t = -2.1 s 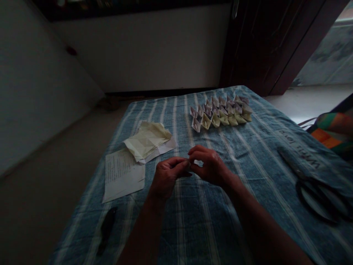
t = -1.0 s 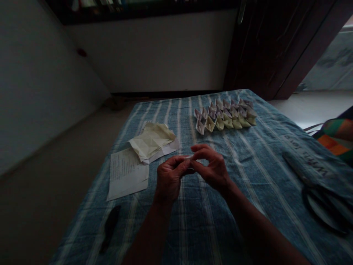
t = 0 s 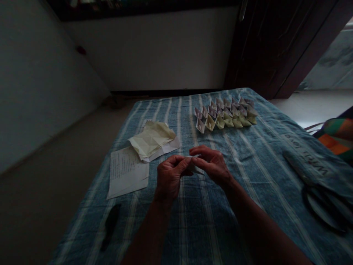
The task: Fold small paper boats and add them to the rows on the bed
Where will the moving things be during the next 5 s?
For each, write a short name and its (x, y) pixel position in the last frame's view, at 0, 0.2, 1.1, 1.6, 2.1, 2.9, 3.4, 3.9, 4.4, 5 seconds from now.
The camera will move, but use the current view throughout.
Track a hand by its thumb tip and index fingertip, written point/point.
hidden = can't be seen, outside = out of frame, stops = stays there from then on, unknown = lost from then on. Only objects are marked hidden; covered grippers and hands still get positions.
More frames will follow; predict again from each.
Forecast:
small folded white paper: (195, 164) (195, 167) (196, 168) (187, 161) (190, 158) (185, 154) (180, 153) (184, 154) stops
left hand: (191, 159)/(188, 162) (193, 160)/(192, 163) (197, 164)/(195, 167) (175, 155)/(177, 154) (187, 159)/(184, 156) (191, 162)/(189, 158) (190, 162)/(185, 160) (194, 163)/(190, 162) (194, 166)/(193, 164) (192, 163)/(190, 163)
right hand: (192, 159)/(191, 157) (193, 159)/(195, 162) (194, 159)/(195, 161) (195, 162)/(193, 158) (196, 157)/(196, 155) (194, 161)/(196, 157) (195, 158)/(195, 159) (192, 162)/(193, 164) stops

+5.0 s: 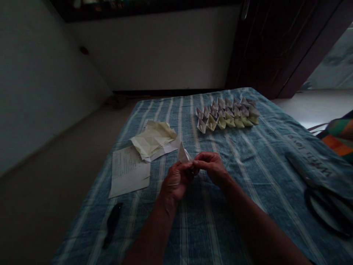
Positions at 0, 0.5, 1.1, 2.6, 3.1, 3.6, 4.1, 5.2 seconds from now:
small folded white paper: (185, 155) (188, 153) stops
left hand: (193, 163)/(191, 163) (192, 163)/(185, 154) (190, 162)/(184, 155) (193, 167)/(191, 162) (194, 165)/(183, 146) (194, 164)/(187, 152) (194, 165)/(192, 160) (192, 166)/(191, 155)

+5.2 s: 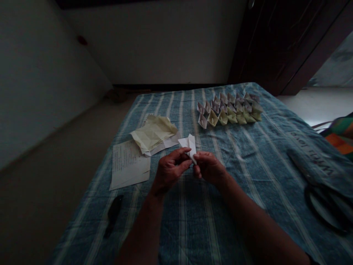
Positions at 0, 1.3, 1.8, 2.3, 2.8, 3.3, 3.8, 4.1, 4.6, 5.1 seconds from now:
small folded white paper: (189, 146) (189, 144) (188, 146) (184, 148) (185, 150) (195, 154) (192, 152) (189, 153) (185, 157) (186, 158)
left hand: (192, 162)/(191, 150) (188, 158)/(182, 142) (186, 152)/(181, 147) (181, 148)/(182, 156) (182, 150)/(185, 155) (191, 156)/(192, 159) (192, 161)/(181, 143) (186, 161)/(184, 147) (184, 158)/(187, 159) (185, 157)/(186, 154)
right hand: (195, 156)/(195, 161) (190, 159)/(195, 164) (186, 161)/(189, 165) (186, 163)/(189, 165) (194, 152)/(195, 154) (195, 152)/(194, 152) (194, 153)/(192, 154) (191, 156)/(189, 153) (190, 161)/(186, 157) (189, 162)/(184, 156)

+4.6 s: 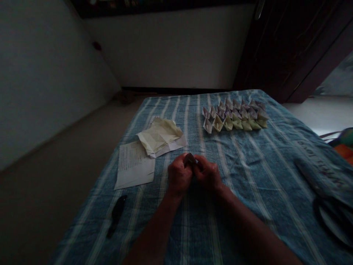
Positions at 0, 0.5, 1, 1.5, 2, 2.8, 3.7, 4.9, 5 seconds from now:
small folded white paper: (190, 160) (191, 161) (192, 166) (191, 167) (187, 160) (190, 157) (194, 161) (198, 167) (198, 166)
left hand: (189, 161)/(192, 162) (190, 160)/(191, 157) (188, 162)/(193, 160) (188, 160)/(192, 154) (185, 158)/(189, 156) (196, 168)/(194, 162) (197, 168)/(193, 173) (195, 161)/(191, 171) (195, 160)/(190, 171)
right hand: (194, 165)/(191, 160) (193, 166)/(189, 159) (197, 165)/(191, 160) (198, 162)/(195, 159) (202, 167)/(193, 154) (198, 163)/(197, 163) (199, 161)/(197, 157) (204, 155)/(206, 159) (204, 155)/(207, 159)

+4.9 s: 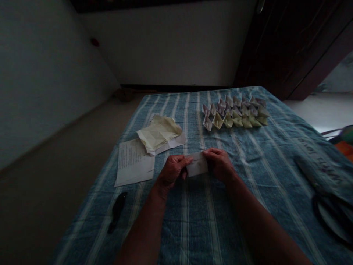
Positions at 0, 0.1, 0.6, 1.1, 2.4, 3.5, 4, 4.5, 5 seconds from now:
small folded white paper: (197, 164) (197, 163) (196, 162) (205, 159) (205, 161) (205, 155) (204, 155) (205, 153) (205, 152)
left hand: (194, 158)/(190, 168) (194, 158)/(190, 168) (192, 157)/(189, 164) (203, 164)/(205, 156) (215, 177)/(204, 157) (212, 168)/(205, 152) (207, 164)/(203, 152) (208, 155)/(205, 156) (209, 158)/(207, 152)
right hand: (203, 153)/(205, 157) (203, 152)/(206, 157) (204, 152)/(205, 157) (209, 152)/(208, 157) (208, 158)/(205, 154) (208, 153)/(208, 153) stops

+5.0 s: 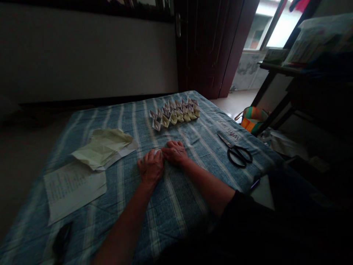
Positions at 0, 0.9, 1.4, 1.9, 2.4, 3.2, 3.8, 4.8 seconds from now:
left hand: (163, 156)/(161, 153) (163, 159)/(161, 154) (164, 161)/(161, 155) (163, 161)/(161, 156) (163, 161)/(162, 155) (171, 169)/(164, 159) (168, 168)/(164, 161) (154, 165)/(154, 159)

